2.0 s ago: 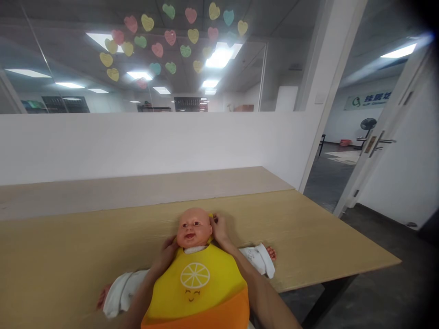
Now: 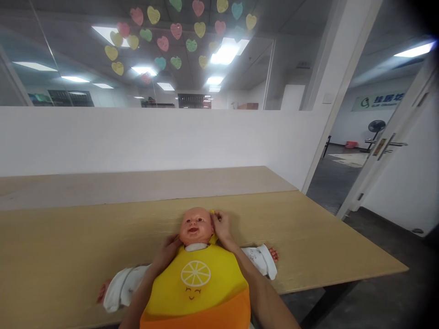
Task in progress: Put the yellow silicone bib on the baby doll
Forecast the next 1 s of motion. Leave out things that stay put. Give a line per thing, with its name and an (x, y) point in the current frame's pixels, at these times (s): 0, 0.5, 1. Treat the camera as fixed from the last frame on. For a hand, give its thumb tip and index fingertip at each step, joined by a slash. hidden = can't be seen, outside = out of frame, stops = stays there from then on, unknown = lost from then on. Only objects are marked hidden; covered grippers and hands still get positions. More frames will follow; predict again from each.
left hand: (185, 238)/(187, 244) (184, 238)/(186, 246) (173, 232)/(174, 236)
right hand: (212, 213)/(211, 218) (213, 213)/(211, 216) (220, 210)/(221, 207)

